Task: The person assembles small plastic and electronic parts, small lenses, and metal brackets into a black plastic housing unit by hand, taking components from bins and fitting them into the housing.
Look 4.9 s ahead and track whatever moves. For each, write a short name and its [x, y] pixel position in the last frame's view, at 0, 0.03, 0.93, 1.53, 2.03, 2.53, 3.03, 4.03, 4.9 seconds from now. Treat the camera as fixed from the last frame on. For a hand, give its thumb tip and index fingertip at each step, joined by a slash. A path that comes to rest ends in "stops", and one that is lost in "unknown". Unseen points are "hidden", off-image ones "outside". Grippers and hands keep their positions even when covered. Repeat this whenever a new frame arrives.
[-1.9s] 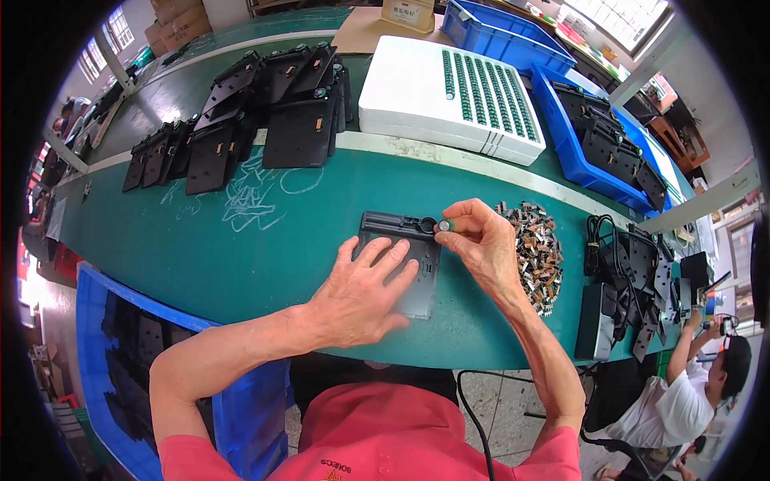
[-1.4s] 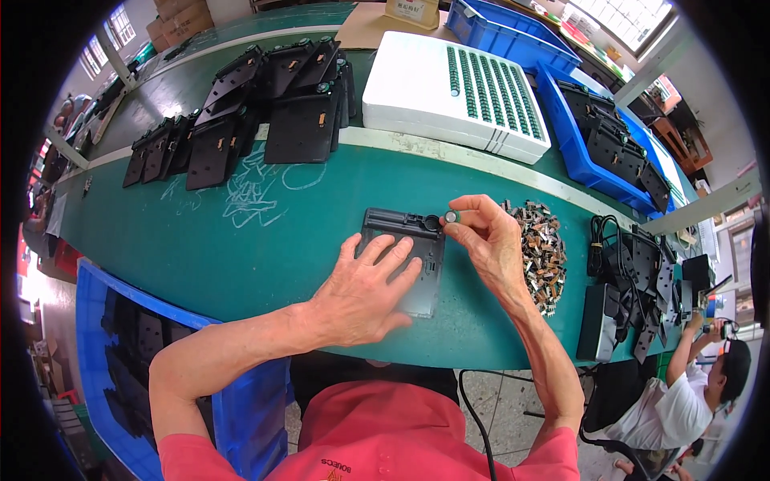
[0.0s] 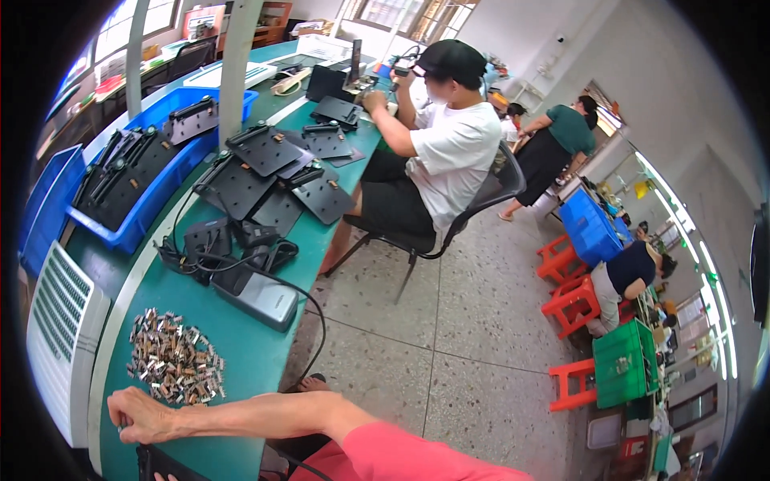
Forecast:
small round green lens: hidden hidden hidden hidden [137, 439] [145, 453] [145, 453] [142, 454] [147, 458]
left hand: outside/[171, 475] outside/[171, 475] outside/[166, 478] outside/[171, 476] outside/[184, 475] stops
right hand: [127, 434]/[124, 420] [127, 437]/[125, 424] [124, 429]/[120, 421] [131, 448]/[123, 440] [151, 438]/[136, 428] [160, 445]/[143, 438] [160, 443]/[146, 437] [151, 433]/[144, 433] [153, 381]/[146, 381]

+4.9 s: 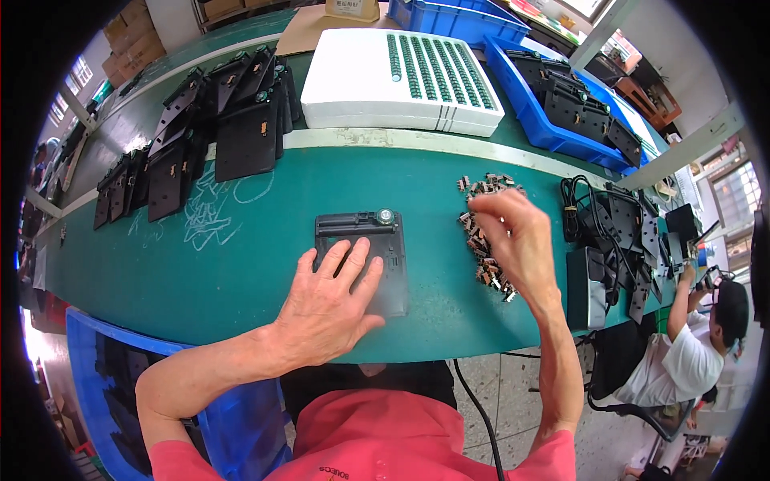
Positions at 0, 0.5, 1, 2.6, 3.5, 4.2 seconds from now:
right hand: [483, 216]/[475, 206] [472, 225]/[473, 218] [478, 217]/[471, 206] [413, 270]/[416, 259] [413, 269]/[410, 259] [407, 283]/[410, 260]

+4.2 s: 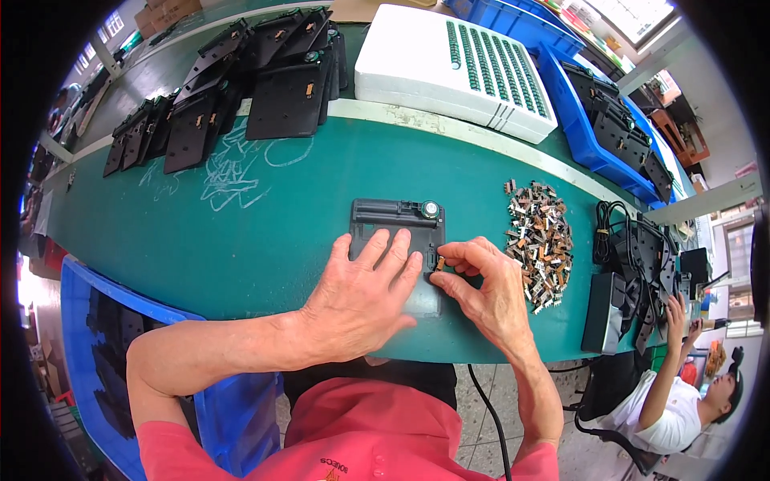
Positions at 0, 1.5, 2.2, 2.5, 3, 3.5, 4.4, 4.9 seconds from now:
black plastic housing plate: [397, 256] [397, 256] [397, 256] [397, 256] [397, 256] [397, 256] [404, 253] [534, 252]
small round green lens: [430, 209] [430, 209] [430, 209] [430, 209] [430, 209] [430, 209] [430, 196] [565, 190]
small brown and metal switch: [440, 262] [436, 260] [433, 259] [432, 261] [433, 259] [433, 262] [438, 248] [574, 243]
left hand: [405, 323]/[412, 258] [404, 323]/[408, 263] [405, 324]/[409, 268] [403, 323]/[411, 268] [405, 322]/[415, 268] [402, 321]/[416, 269] [411, 316]/[422, 252] [401, 337]/[423, 289]
right hand: [437, 278]/[443, 254] [438, 271]/[439, 253] [441, 272]/[440, 254] [443, 273]/[442, 254] [439, 275]/[443, 249] [440, 273]/[439, 255] [446, 297]/[446, 258] [583, 292]/[570, 261]

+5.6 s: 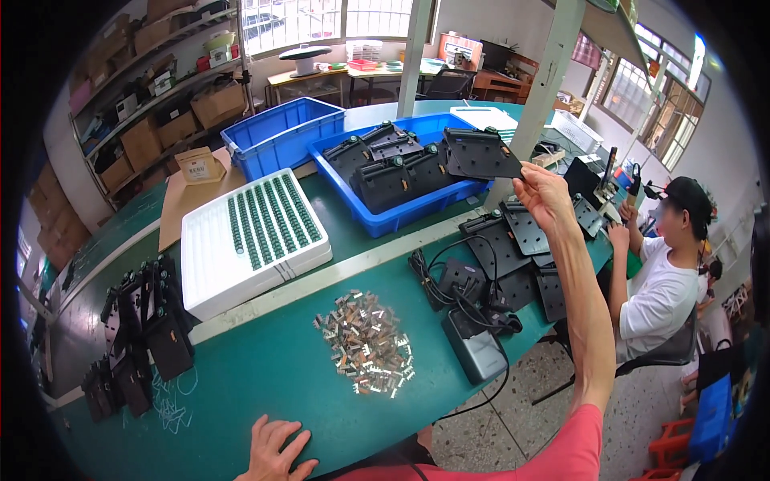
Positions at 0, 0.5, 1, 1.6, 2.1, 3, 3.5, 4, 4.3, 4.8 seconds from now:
black plastic housing plate: [481, 154] [465, 136] [469, 152] [468, 157] stops
small brown and metal switch: [504, 150] hidden hidden [488, 160] [489, 159] hidden hidden hidden hidden hidden
black plastic housing plate: hidden hidden hidden hidden hidden hidden outside outside hidden [276, 417]
left hand: [314, 466]/[306, 438] [316, 472]/[306, 444] [314, 471]/[307, 441] [315, 475]/[305, 447] [316, 473]/[306, 444] [311, 461]/[300, 448] outside outside unknown
right hand: [520, 170]/[516, 163] [488, 153]/[487, 149] [489, 160]/[492, 158] [486, 174]/[488, 171] [487, 182]/[490, 179] [310, 421]/[297, 414] [296, 405]/[290, 401] [303, 406]/[296, 402] [298, 414]/[287, 411] [297, 400]/[289, 376]

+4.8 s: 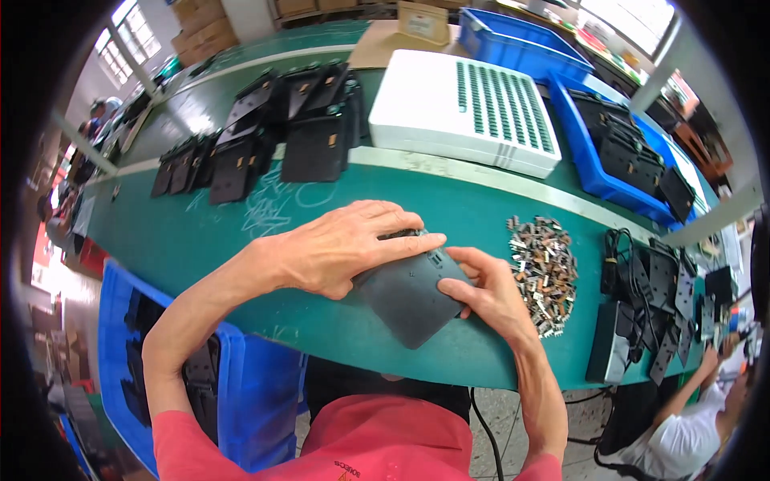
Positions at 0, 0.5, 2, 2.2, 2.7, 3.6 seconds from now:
black plastic housing plate: [409, 289] [430, 265] [429, 255] stops
small round green lens: hidden hidden [467, 111] [465, 113] [470, 113] [475, 195]
left hand: [355, 274]/[435, 239] [378, 244]/[451, 205] [414, 250]/[427, 218] [413, 252]/[426, 219] [415, 252]/[428, 219] [414, 244]/[426, 213]
right hand: [442, 286]/[442, 256] [455, 277]/[462, 262] [471, 110]/[467, 108] [473, 108]/[472, 108] [474, 111]/[473, 107] [479, 193]/[478, 189]

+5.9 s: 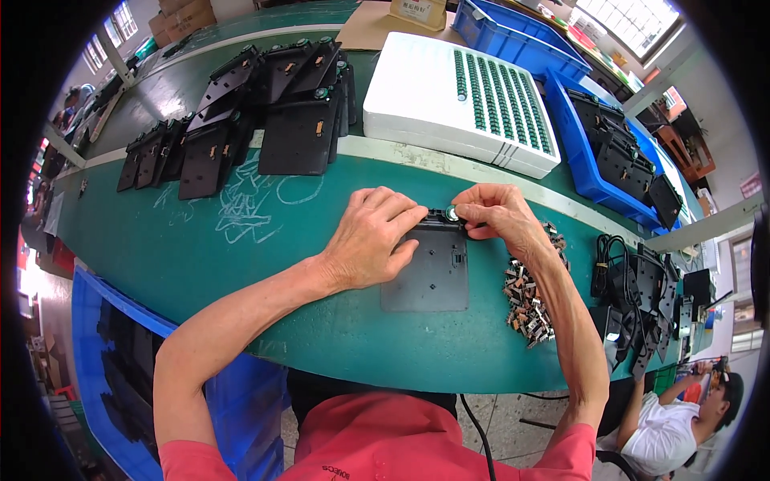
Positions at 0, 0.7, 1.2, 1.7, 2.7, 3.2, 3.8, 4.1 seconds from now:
right hand: [455, 208]/[455, 210] [456, 214]/[455, 210] [456, 219]/[457, 207] [458, 218]/[456, 205] [467, 215]/[465, 207] [468, 222]/[467, 206] [457, 216]/[463, 210] [465, 213]/[468, 203]

